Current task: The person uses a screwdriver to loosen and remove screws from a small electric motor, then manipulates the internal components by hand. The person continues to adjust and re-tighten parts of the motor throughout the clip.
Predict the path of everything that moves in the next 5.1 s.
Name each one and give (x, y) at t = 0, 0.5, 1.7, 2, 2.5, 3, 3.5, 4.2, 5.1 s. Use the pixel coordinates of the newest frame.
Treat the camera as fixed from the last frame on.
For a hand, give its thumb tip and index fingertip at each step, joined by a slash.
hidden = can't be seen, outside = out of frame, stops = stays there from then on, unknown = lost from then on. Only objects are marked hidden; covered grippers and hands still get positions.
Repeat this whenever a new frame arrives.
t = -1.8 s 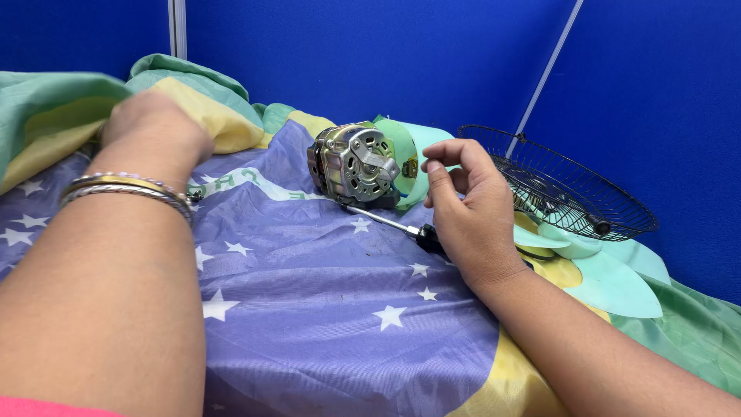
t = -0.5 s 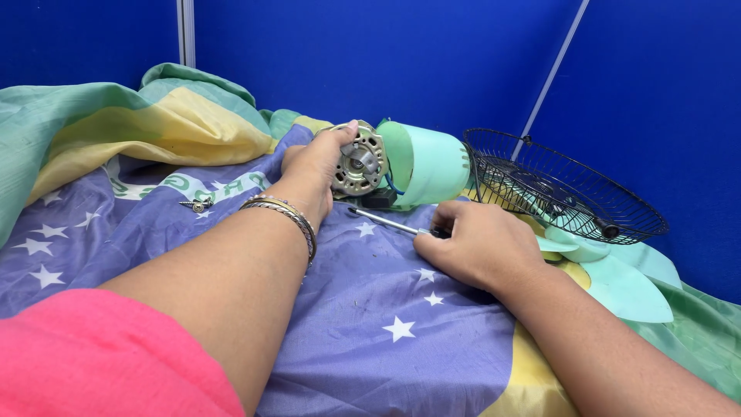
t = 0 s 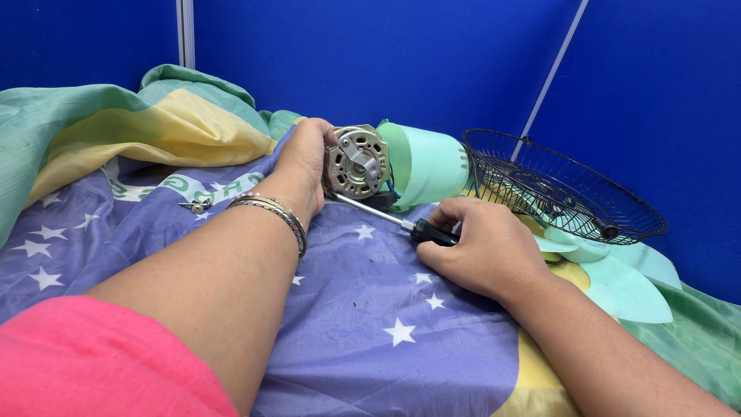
black-handled screwdriver: (421, 231) (429, 193) (418, 203) (417, 203) (416, 202) (419, 195) (430, 185) (423, 211) (422, 223)
left hand: (337, 134)/(340, 136) (349, 158)/(341, 150) (356, 151)/(341, 152) (356, 152)/(341, 152) (358, 150)/(335, 151) (357, 152)/(336, 152) (358, 157)/(324, 141) (361, 163)/(317, 131) (360, 167)/(320, 131)
right hand: (423, 250)/(436, 232) (429, 196)/(421, 204) (434, 185)/(398, 212) (433, 186)/(397, 213) (432, 186)/(397, 211) (434, 176)/(400, 198) (439, 165)/(408, 187) (405, 196)/(417, 228) (435, 214)/(397, 232)

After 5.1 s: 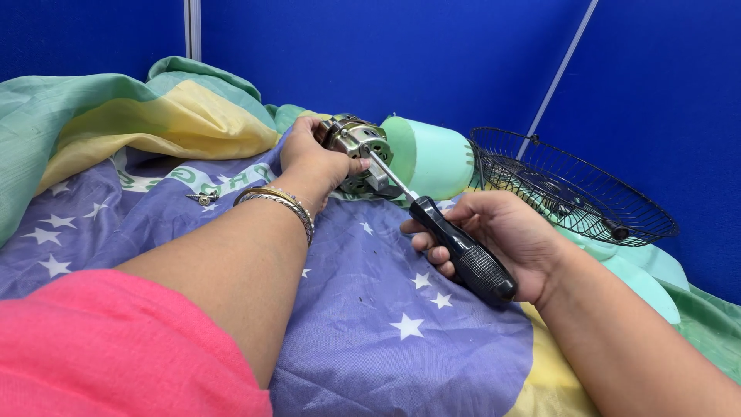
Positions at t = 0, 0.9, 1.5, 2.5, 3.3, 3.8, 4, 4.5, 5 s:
right hand: (443, 211)/(405, 228) (447, 211)/(422, 222) (432, 219)/(419, 226) (464, 197)/(436, 207) (461, 206)/(428, 211) (448, 194)/(422, 198) (462, 210)/(427, 192) (449, 215)/(419, 228) (454, 208)/(428, 205)

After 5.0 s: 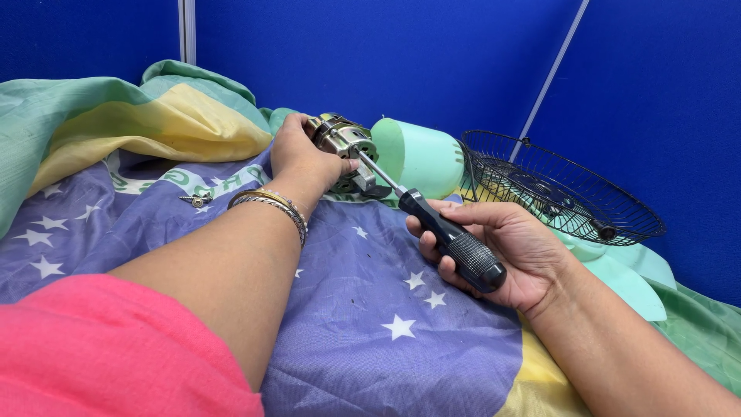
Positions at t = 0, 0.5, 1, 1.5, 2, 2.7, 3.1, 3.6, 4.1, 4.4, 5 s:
right hand: (448, 206)/(423, 204) (449, 205)/(418, 209) (457, 203)/(418, 203) (433, 213)/(418, 223) (437, 206)/(417, 218) (436, 217)/(419, 227) (451, 214)/(413, 205) (439, 212)/(410, 219) (444, 209)/(407, 220) (445, 211)/(407, 219) (437, 219)/(412, 227)

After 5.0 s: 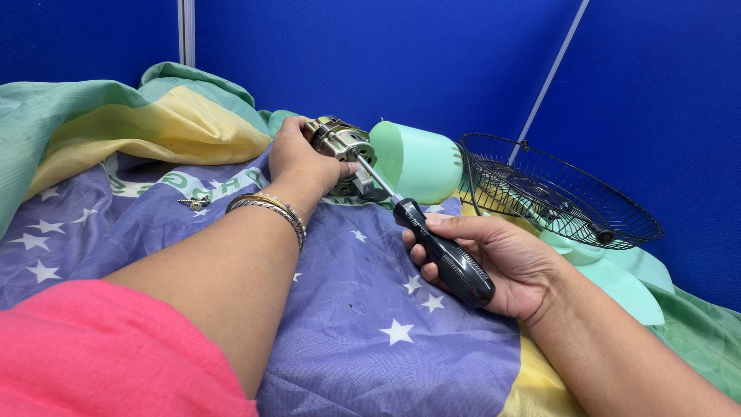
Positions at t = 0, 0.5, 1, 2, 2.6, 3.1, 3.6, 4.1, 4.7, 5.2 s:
right hand: (435, 222)/(411, 230) (444, 201)/(423, 218) (432, 219)/(419, 232) (444, 198)/(410, 220) (443, 207)/(416, 224) (445, 211)/(421, 210) (447, 215)/(416, 202) (442, 212)/(427, 225) (445, 219)/(424, 210) (434, 206)/(410, 204)

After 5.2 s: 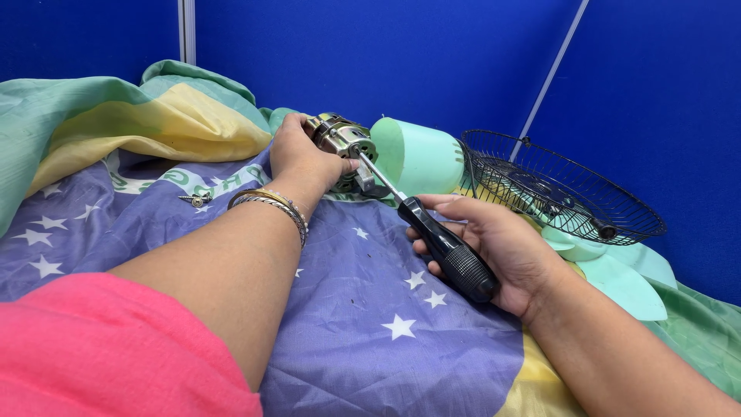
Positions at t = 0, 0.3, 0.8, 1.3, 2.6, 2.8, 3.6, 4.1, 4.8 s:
right hand: (436, 204)/(412, 201) (433, 220)/(419, 227) (425, 212)/(407, 231) (448, 220)/(415, 221) (448, 222)/(416, 222) (443, 220)/(416, 217) (425, 241)/(432, 207) (428, 241)/(420, 219) (431, 240)/(428, 205)

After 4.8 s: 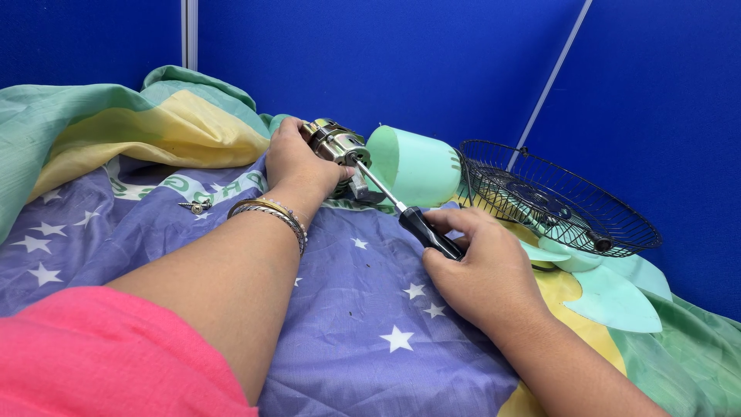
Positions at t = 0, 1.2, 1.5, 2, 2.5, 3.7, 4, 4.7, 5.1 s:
black-handled screwdriver: (418, 225) (418, 224) (419, 224) (416, 225) (416, 224) (414, 230) (415, 234) (413, 240) (410, 243)
left hand: (355, 172)/(307, 132) (355, 171)/(306, 131) (356, 171)/(306, 132) (355, 171)/(306, 132) (354, 171)/(305, 132) (346, 176)/(306, 131) (339, 176)/(295, 141) (342, 179)/(290, 143) (315, 185)/(299, 176)
right hand: (427, 249)/(425, 214) (433, 240)/(424, 208) (424, 249)/(426, 207) (417, 249)/(421, 215) (417, 247)/(417, 206) (418, 252)/(419, 215) (417, 252)/(419, 220) (418, 261)/(416, 228) (414, 264)/(414, 230)

